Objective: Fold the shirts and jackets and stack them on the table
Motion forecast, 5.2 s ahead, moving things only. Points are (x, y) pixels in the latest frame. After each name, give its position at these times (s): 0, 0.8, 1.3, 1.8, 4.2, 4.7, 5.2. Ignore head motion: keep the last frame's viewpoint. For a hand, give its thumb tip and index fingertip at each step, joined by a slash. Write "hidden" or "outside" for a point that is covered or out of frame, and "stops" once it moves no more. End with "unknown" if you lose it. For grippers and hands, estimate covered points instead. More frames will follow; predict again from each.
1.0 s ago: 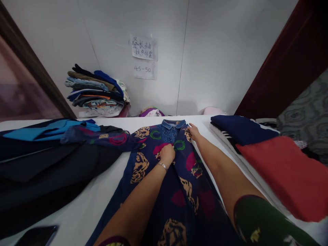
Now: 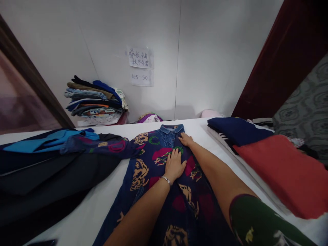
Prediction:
navy patterned shirt with denim collar: (168, 186) (169, 193) (169, 189) (168, 193) (165, 176) (167, 178) (168, 180)
left hand: (185, 161)/(181, 152) (184, 160)/(181, 152) (188, 159)/(183, 152) (191, 170)/(187, 162) (196, 208)/(194, 205) stops
right hand: (179, 137)/(179, 134) (187, 168)/(186, 157) (221, 244)/(212, 212) (218, 238)/(211, 212) (180, 131)/(182, 131) (178, 132)/(180, 134) (175, 137)/(176, 139)

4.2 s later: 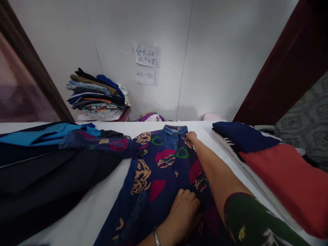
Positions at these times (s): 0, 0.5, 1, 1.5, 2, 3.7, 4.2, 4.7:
navy patterned shirt with denim collar: (167, 179) (169, 182) (170, 184) (168, 182) (169, 183) (168, 186) (165, 196) (164, 235)
left hand: (201, 217)/(198, 213) (202, 216)/(198, 212) (201, 215)/(198, 212) (201, 215)/(198, 211) (201, 215)/(199, 212) (77, 147)/(68, 149) (82, 110)/(81, 106) (173, 192)/(179, 173)
right hand: (184, 133)/(185, 133) (182, 133)/(183, 136) (179, 139)/(179, 141) (179, 142)/(181, 137) (182, 150)/(182, 145) unknown

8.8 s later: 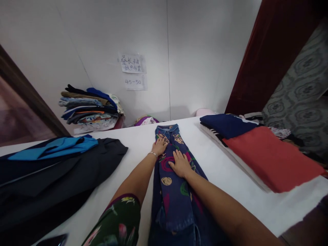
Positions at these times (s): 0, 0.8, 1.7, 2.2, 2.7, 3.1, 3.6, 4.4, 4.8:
navy patterned shirt with denim collar: (175, 176) (180, 180) (148, 202) (153, 182) (151, 188) (154, 185) (155, 183) (164, 202) (170, 200)
left hand: (168, 143)/(167, 139) (168, 206)/(156, 186) (106, 235)/(117, 211) unknown
right hand: (169, 161)/(173, 151) (195, 177)/(195, 162) (175, 206)/(175, 199) (182, 139)/(180, 139) unknown

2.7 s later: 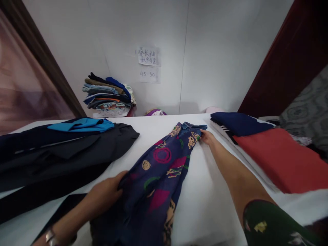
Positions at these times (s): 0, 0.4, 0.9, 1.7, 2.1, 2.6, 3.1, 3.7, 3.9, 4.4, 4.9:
navy patterned shirt with denim collar: (159, 171) (162, 169) (163, 167) (171, 182) (175, 183) (180, 180) (182, 182) (182, 184) (181, 184) (181, 183) (175, 182)
left hand: (119, 188)/(128, 172) (129, 161)/(135, 156) (145, 203)/(156, 182) (138, 198)/(143, 184) (133, 187)/(137, 175) (130, 179)/(133, 176) (132, 192)/(135, 191) (134, 199)/(137, 192) (130, 181)/(127, 177) (129, 171)/(126, 173) (143, 173)/(141, 161)

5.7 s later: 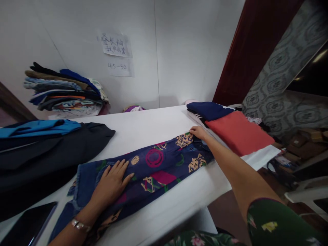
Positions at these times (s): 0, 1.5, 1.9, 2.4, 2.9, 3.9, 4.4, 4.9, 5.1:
navy patterned shirt with denim collar: (153, 171) (153, 170) (154, 170) (154, 170) (154, 172) (160, 170) (160, 169) (158, 170) (157, 171)
left hand: (129, 175)/(129, 163) (133, 180)/(134, 166) (134, 180)/(132, 173) (128, 177)/(131, 174) (128, 173)/(132, 167) (86, 176)/(84, 173) (95, 174)/(86, 175) (82, 197)/(75, 210) (85, 217)/(75, 228)
right hand: (190, 132)/(189, 132) (182, 156)/(180, 154) (178, 161)/(177, 157) (181, 167)/(179, 168) (170, 156)/(172, 147) (163, 166)/(161, 154) (164, 165)/(161, 154) (165, 165)/(162, 153) (164, 167)/(159, 156)

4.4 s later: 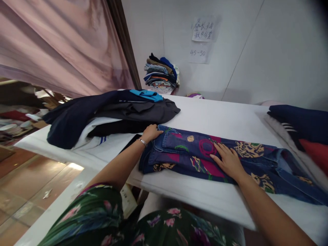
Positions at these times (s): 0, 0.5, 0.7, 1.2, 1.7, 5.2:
navy patterned shirt with denim collar: (207, 156) (207, 155) (206, 155) (206, 155) (206, 155) (246, 159)
left hand: (163, 131)/(158, 129) (157, 140)/(152, 145) (156, 152)/(150, 154) (155, 148)/(154, 147) (152, 142)/(149, 141) (252, 155)/(241, 140)
right hand: (211, 154)/(212, 144) (213, 155)/(213, 143) (213, 156)/(212, 144) (207, 162)/(204, 152) (208, 162)/(203, 152) unknown

